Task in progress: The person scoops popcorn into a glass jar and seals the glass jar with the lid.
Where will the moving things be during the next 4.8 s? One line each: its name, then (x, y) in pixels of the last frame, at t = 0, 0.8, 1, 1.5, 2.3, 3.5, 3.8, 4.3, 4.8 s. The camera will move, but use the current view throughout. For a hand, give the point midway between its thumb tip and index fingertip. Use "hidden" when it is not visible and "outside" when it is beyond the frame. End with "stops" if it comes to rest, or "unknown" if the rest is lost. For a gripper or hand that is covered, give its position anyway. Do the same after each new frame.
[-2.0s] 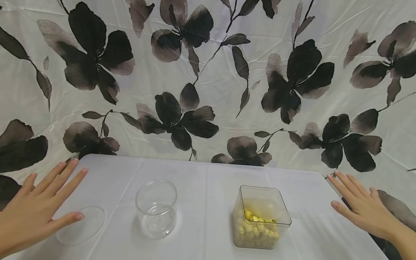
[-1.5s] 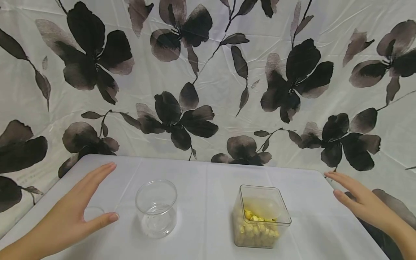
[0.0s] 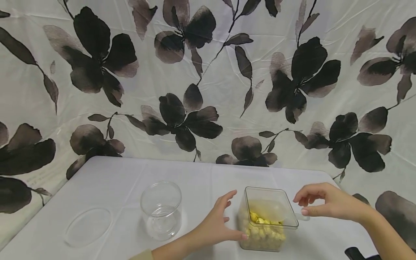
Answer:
left hand: (236, 209) (246, 204) stops
right hand: (291, 206) (287, 221) (286, 223) (286, 211) (286, 205) unknown

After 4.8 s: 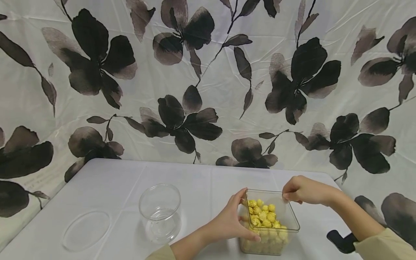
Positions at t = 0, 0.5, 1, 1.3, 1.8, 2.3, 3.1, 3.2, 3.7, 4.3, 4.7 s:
right hand: (279, 199) (280, 198) (278, 199) (279, 200) (280, 201) (280, 203) (277, 205) (277, 205) (278, 203) (282, 203) (285, 205)

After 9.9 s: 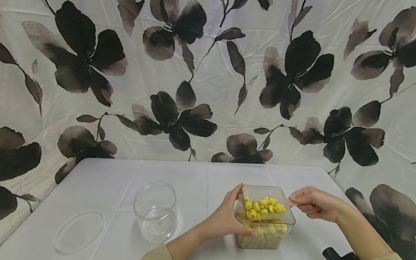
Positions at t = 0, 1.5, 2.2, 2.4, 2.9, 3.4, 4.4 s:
translucent plastic scoop: (269, 209) (270, 202) (272, 200) (272, 198) (270, 195) (268, 192) (254, 184)
scoopful of yellow popcorn: (265, 207) (266, 199) (267, 196) (267, 194) (266, 192) (264, 189) (249, 182)
left hand: (243, 203) (243, 202) (243, 202) (243, 202) (241, 202) (235, 199) (201, 184)
right hand: (283, 201) (285, 198) (287, 195) (288, 194) (287, 192) (285, 189) (270, 181)

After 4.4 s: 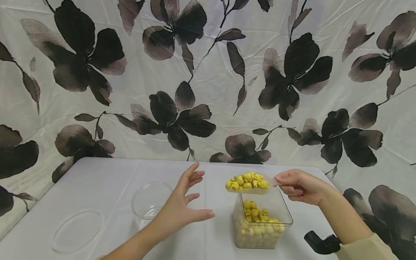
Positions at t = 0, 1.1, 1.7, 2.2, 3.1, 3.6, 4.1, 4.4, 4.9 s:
translucent plastic scoop: (252, 185) (228, 178) (204, 180) (184, 186) (169, 192) (161, 193) (165, 185) (175, 178) (194, 173)
scoopful of yellow popcorn: (248, 182) (223, 175) (200, 177) (180, 183) (165, 190) (151, 199) (157, 220) stops
left hand: (200, 184) (137, 191) (137, 197) (143, 199) stops
right hand: (269, 182) (246, 174) (224, 174) (204, 179) (184, 182) (173, 180) (178, 175) (191, 171) (212, 168)

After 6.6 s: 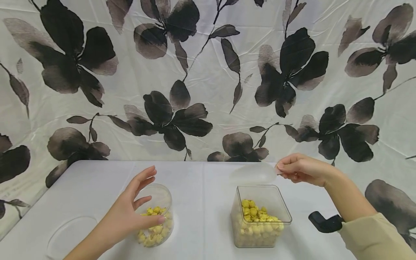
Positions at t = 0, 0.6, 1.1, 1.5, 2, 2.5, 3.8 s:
translucent plastic scoop: (256, 174) (265, 179) (268, 183) (270, 188) (267, 200) (265, 203) (265, 205)
left hand: (157, 190) (196, 201) (217, 204) (231, 205) (237, 205) stops
right hand: (270, 171) (279, 173) (282, 175) (278, 176) (268, 187) (266, 195) (262, 195)

